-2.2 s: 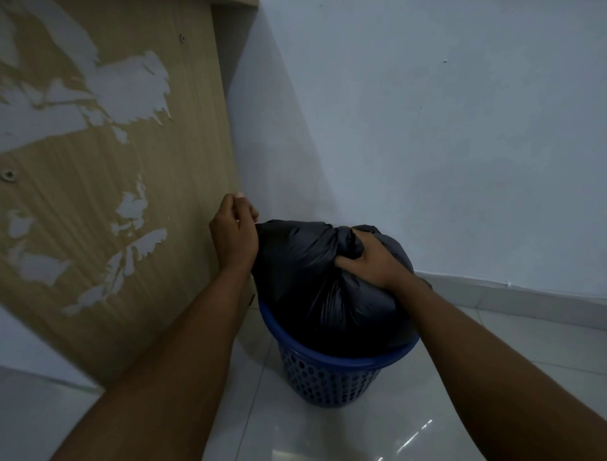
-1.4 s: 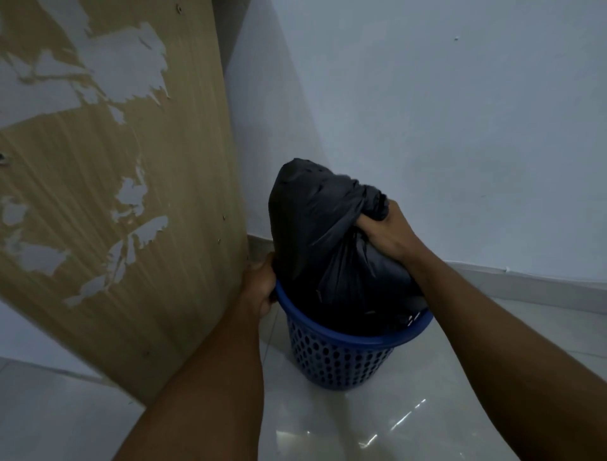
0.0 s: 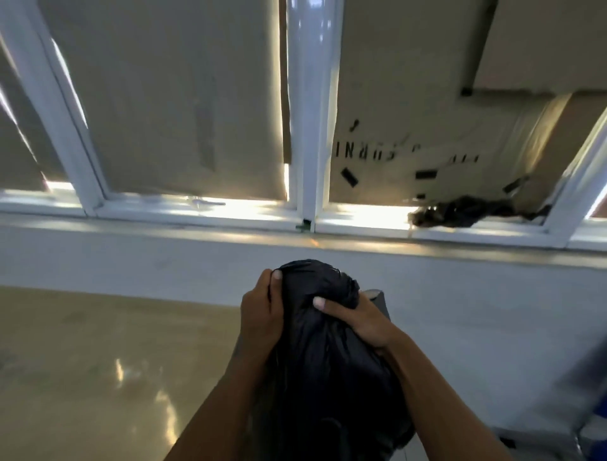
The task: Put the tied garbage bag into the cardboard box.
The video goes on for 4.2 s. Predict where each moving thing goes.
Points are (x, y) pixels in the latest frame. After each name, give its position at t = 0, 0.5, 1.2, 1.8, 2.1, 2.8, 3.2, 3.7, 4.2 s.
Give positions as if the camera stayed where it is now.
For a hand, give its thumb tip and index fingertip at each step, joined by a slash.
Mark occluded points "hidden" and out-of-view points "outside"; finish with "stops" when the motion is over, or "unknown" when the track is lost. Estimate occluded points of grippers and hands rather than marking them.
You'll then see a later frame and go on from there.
full black garbage bag: (334, 375) (226, 343) outside hidden outside outside outside outside outside
left hand: (277, 273)/(278, 293) (143, 158)/(160, 192) outside outside outside outside outside outside outside
right hand: (313, 303)/(309, 292) (219, 140)/(218, 172) outside outside outside outside outside outside outside

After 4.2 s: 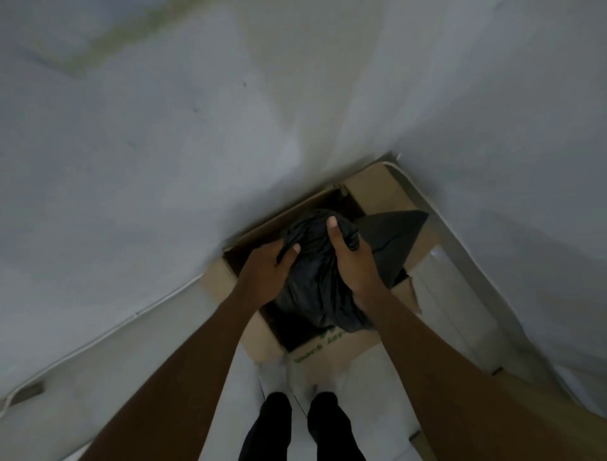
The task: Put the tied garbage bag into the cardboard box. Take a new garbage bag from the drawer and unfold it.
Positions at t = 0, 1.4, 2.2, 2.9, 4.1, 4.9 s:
full black garbage bag: (327, 274) (313, 257) (315, 275) (315, 275) hidden hidden
left hand: (299, 246)/(302, 242) (311, 274)/(313, 246) (321, 132)/(302, 116) unknown
right hand: (328, 219)/(328, 224) (319, 275)/(317, 259) (321, 134)/(333, 129) unknown

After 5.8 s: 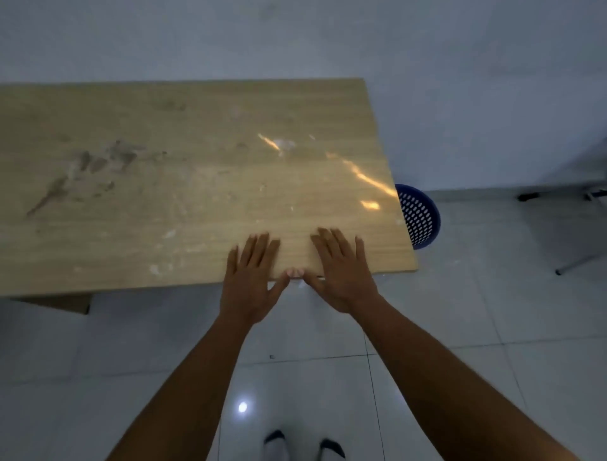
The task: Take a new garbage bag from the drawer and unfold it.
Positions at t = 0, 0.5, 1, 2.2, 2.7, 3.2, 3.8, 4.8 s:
empty black garbage bag: hidden hidden hidden hidden (297, 313) (297, 313) (299, 283) (309, 277)
white desk drawer: hidden (300, 285) (300, 285) (301, 283) (301, 332) (303, 343) (305, 340) (304, 335)
left hand: (287, 271)/(274, 239) (290, 269)/(274, 244) (292, 269)/(274, 252) (290, 278)/(282, 251) (289, 275)/(282, 241) (290, 309)/(273, 300) (268, 306)/(278, 275) (299, 276)/(283, 247)
right hand: (303, 270)/(317, 236) (305, 266)/(317, 238) (308, 260)/(317, 244) (301, 280)/(287, 286) (299, 332)/(287, 345) (304, 347)/(290, 356) (307, 347)/(292, 355) (309, 343)/(292, 352)

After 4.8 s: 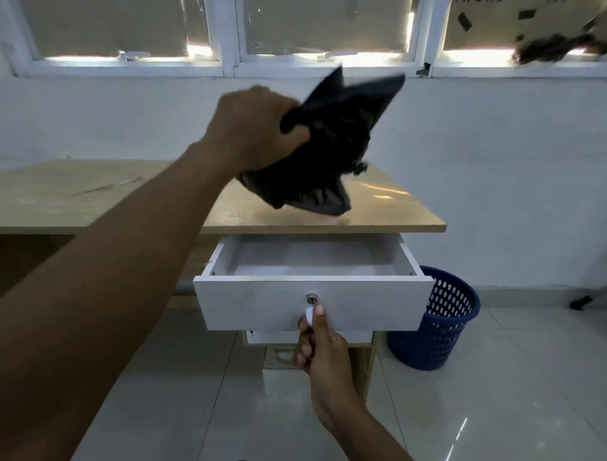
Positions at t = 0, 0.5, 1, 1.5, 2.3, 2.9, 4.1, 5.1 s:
empty black garbage bag: (318, 147) (302, 188) (301, 190) (294, 193) (296, 163) outside (553, 65) (501, 47)
white desk drawer: (313, 297) (311, 267) (311, 252) (310, 252) (310, 252) hidden hidden hidden
left hand: (306, 121)/(293, 120) (310, 213)/(303, 189) (308, 212)/(300, 189) (308, 211)/(293, 192) (290, 159)/(287, 156) outside outside outside
right hand: (319, 306)/(295, 331) (317, 269)/(294, 289) (317, 247)/(297, 281) (303, 190)/(309, 163) (317, 150)/(321, 146) outside (604, 105)/(600, 80) (538, 94)/(514, 133)

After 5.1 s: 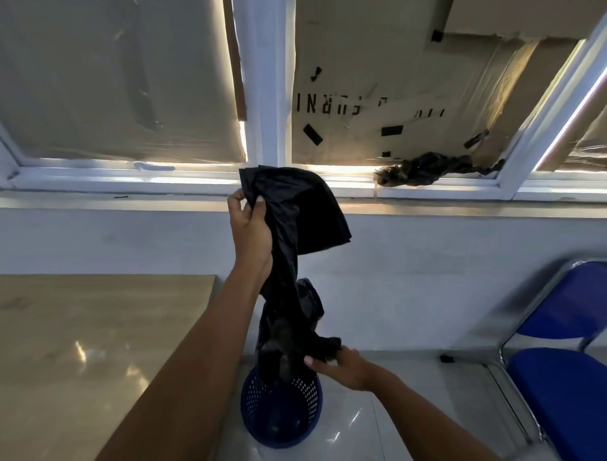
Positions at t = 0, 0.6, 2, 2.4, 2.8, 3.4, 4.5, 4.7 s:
empty black garbage bag: (289, 266) (275, 240) (295, 302) (304, 303) (306, 309) (303, 308) (302, 314) (289, 329)
left hand: (261, 200)/(256, 192) (234, 191)/(229, 178) (278, 292)/(268, 277) (237, 273)/(233, 272) (204, 257)/(210, 275) (225, 289)/(210, 278) (285, 280)/(268, 265) (274, 259)/(273, 255)
right hand: (304, 358)/(311, 344) (293, 329)/(301, 316) (328, 286)/(326, 292) (373, 300)/(375, 304) (395, 283)/(382, 294) (371, 264)/(359, 265) (356, 244)/(346, 239) (360, 253)/(355, 247)

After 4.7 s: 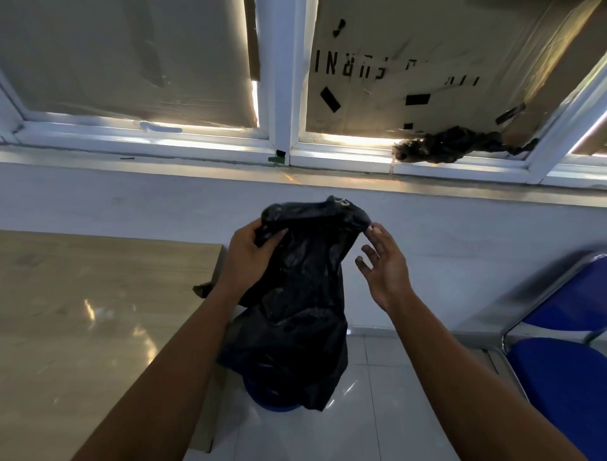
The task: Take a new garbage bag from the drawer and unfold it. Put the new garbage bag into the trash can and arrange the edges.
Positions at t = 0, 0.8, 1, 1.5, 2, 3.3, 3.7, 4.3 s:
empty black garbage bag: (294, 302) (310, 264) (302, 264) (288, 260) (312, 269) (303, 317) (291, 328) (283, 358)
left hand: (283, 230)/(282, 227) (314, 284)/(283, 235) (271, 250)/(271, 236) (252, 247)/(258, 251) (255, 273)/(252, 276) (297, 279)/(294, 270) (279, 302)/(280, 305) (278, 336)/(277, 333)
right hand: (373, 229)/(367, 224) (307, 230)/(299, 230) (351, 221)/(345, 222) (317, 252)/(315, 246) (329, 230)/(320, 236) (306, 311)/(304, 315) unknown

